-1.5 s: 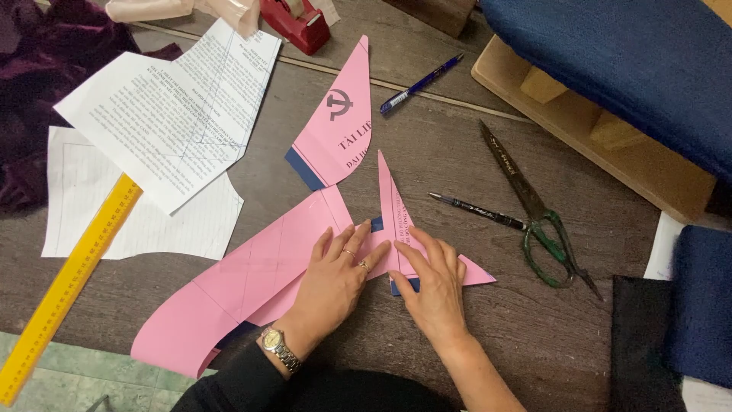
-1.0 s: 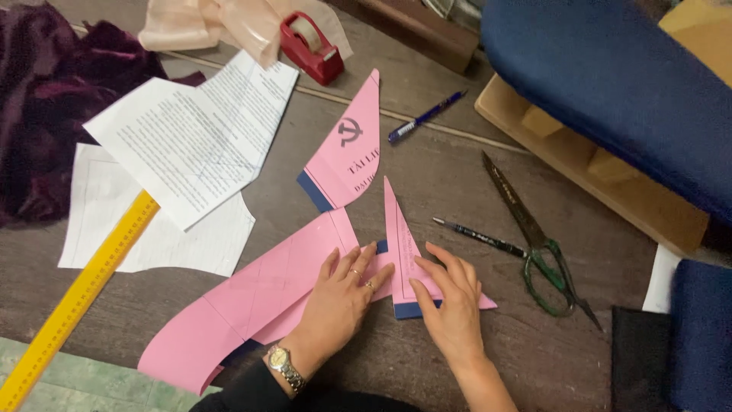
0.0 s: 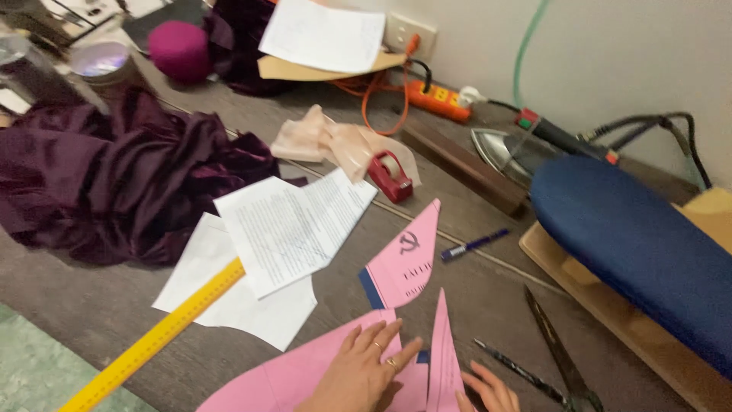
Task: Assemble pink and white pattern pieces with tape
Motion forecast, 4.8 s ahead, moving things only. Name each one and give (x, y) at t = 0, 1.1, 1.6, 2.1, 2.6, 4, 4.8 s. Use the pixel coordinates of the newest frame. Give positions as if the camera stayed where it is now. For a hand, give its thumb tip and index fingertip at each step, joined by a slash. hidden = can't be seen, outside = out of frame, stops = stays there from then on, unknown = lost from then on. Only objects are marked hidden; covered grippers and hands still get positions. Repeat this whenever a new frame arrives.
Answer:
long folded pink paper strip: (295, 375) (324, 387) stops
pointed L-shaped pink paper piece: (444, 372) (412, 399) stops
red tape dispenser: (390, 177) (364, 203) (356, 205) (363, 202) (357, 199) (354, 203) (468, 205)
left hand: (399, 383)/(419, 341) (363, 227)/(370, 182) (357, 227)/(370, 195) (360, 221)/(371, 189) (356, 229)/(367, 195) (389, 219)/(389, 207) (404, 213)/(399, 209)
right hand: (459, 389)/(458, 374) (374, 201)/(378, 204) (373, 210)/(381, 214) (386, 214)/(393, 218) (399, 233)/(398, 235) (397, 237)/(401, 237) (401, 232)/(402, 233)

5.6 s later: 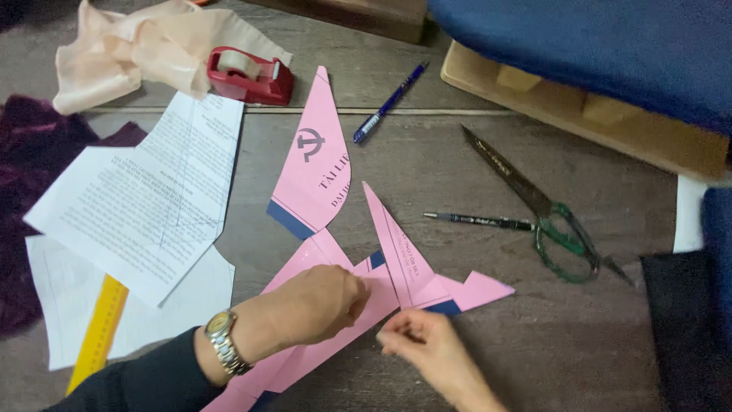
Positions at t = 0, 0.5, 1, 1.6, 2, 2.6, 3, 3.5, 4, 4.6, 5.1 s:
strip of clear tape: hidden (450, 275) (473, 264) (452, 268) (458, 267) stops
left hand: (345, 320)/(345, 321) (434, 264)/(439, 258) (452, 248)/(455, 239) (441, 249)/(449, 240) (449, 248)/(457, 239) (445, 237)/(464, 224) stops
right hand: (379, 340)/(382, 340) (461, 293)/(462, 285) (486, 282)/(491, 276) (459, 289)/(462, 287) (467, 288)/(468, 287) (461, 287)/(477, 285) (464, 287)/(480, 287) (465, 288)/(479, 289) stops

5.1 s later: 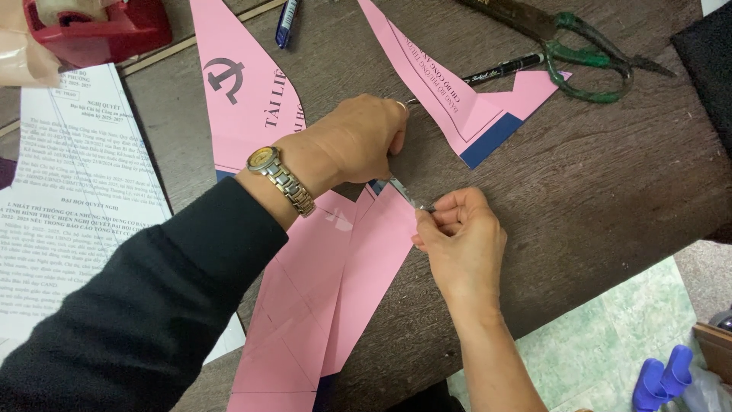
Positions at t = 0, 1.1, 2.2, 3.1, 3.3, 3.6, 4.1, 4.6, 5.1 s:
long folded pink paper strip: (318, 286) (318, 286) (318, 286) (318, 286) (318, 286) (303, 336) (291, 334) (286, 336) (296, 331)
pointed L-shaped pink paper piece: (459, 104) (459, 104) (459, 104) (390, 218) (393, 216) (388, 210) stops
strip of clear tape: (404, 192) (409, 199) hidden hidden hidden hidden (369, 245) stops
left hand: (384, 170)/(394, 152) (402, 196)/(363, 148) (337, 145)/(328, 135) (320, 188)/(322, 168) (323, 250)/(314, 231) (311, 249)/(316, 237) (337, 233)/(312, 255) (334, 253)/(318, 257) (335, 241)/(335, 241)
right hand: (419, 216)/(436, 212) (428, 217)/(441, 220) (466, 175)/(467, 168) (414, 217)/(410, 204) (423, 249)/(412, 243) (393, 284)/(383, 275) (401, 271)/(395, 265) (363, 295)/(365, 303) (409, 220)/(380, 215)

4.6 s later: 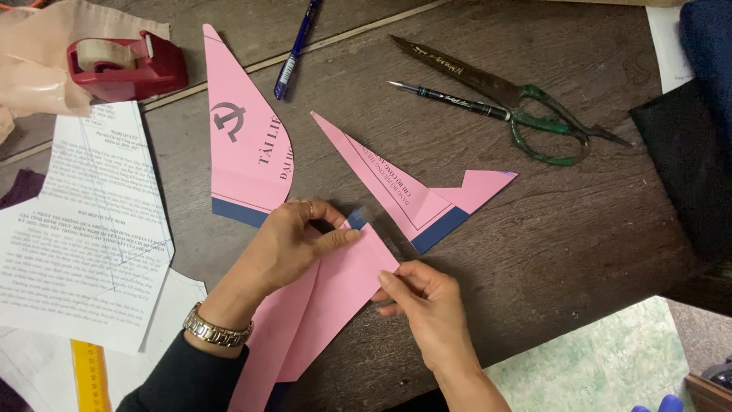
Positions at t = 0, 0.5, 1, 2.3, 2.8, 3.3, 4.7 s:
long folded pink paper strip: (313, 300) (326, 295) (332, 298) (316, 300) (314, 303) (313, 305) (309, 306)
left hand: (360, 235)/(345, 237) (361, 224)/(360, 226) (361, 220)/(360, 223) (364, 226)/(362, 227) (363, 228)/(359, 230) stops
right hand: (380, 276)/(381, 284) (426, 212)/(402, 205) (418, 221)/(395, 206) (421, 257)/(403, 194) stops

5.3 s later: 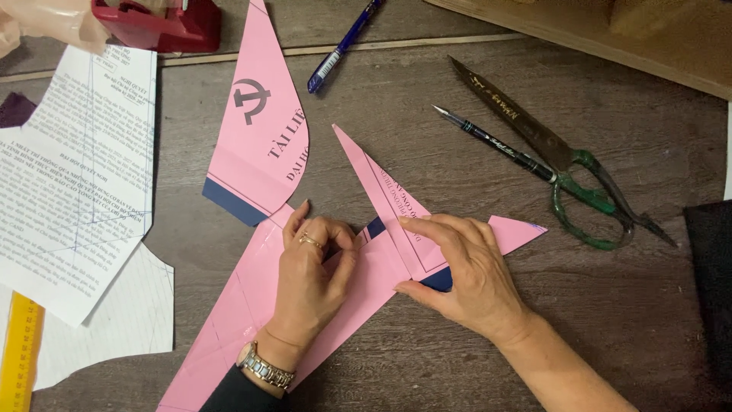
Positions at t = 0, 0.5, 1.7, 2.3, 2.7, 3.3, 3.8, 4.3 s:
left hand: (355, 246)/(348, 250) (355, 248)/(349, 250) (355, 246)/(348, 250) (357, 242)/(347, 242) (358, 242)/(352, 240) (368, 256)/(370, 253) (370, 294)/(386, 241) (393, 297)/(402, 243)
right hand: (404, 284)/(409, 222) (403, 285)/(410, 222) (404, 286)/(409, 223) (405, 286)/(410, 223) (405, 285)/(409, 222) (405, 286)/(410, 224) (397, 290)/(407, 227) (395, 298)/(407, 228)

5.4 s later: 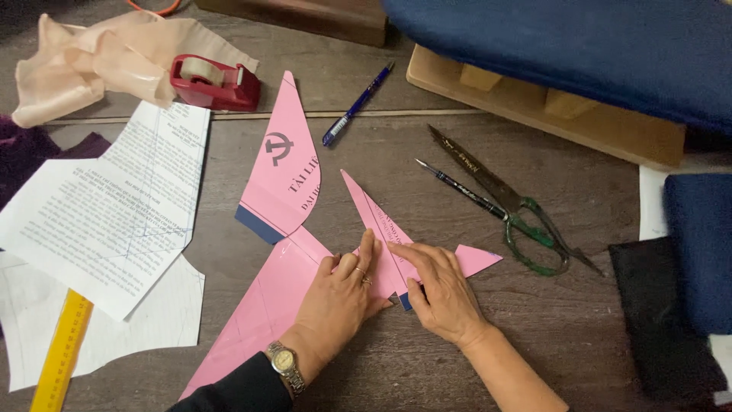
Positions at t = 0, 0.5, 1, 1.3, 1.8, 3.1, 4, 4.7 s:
long folded pink paper strip: (278, 307) (279, 308) (247, 337) (249, 339) (226, 334) (279, 304) (293, 309) (277, 303)
pointed L-shaped pink paper piece: (398, 252) (405, 253) (382, 242) (381, 235) (389, 251) (411, 268) stops
pink paper piece with hammer and sickle: (282, 166) (282, 166) (282, 166) (282, 166) (282, 166) (284, 149) (463, 157) (455, 168)
left hand: (388, 305)/(376, 246) (377, 307)/(390, 259) (197, 368)/(174, 331) (196, 384)/(198, 379) (165, 359)/(184, 356) (265, 191)/(255, 202) (299, 264)/(286, 242) (265, 255)/(264, 247)
right hand: (410, 280)/(393, 247) (406, 287)/(394, 257) (382, 286)/(375, 260) (378, 280)/(373, 258) (378, 268)/(376, 263) (355, 233)/(350, 223) (475, 179)/(473, 165) (474, 180)/(475, 171)

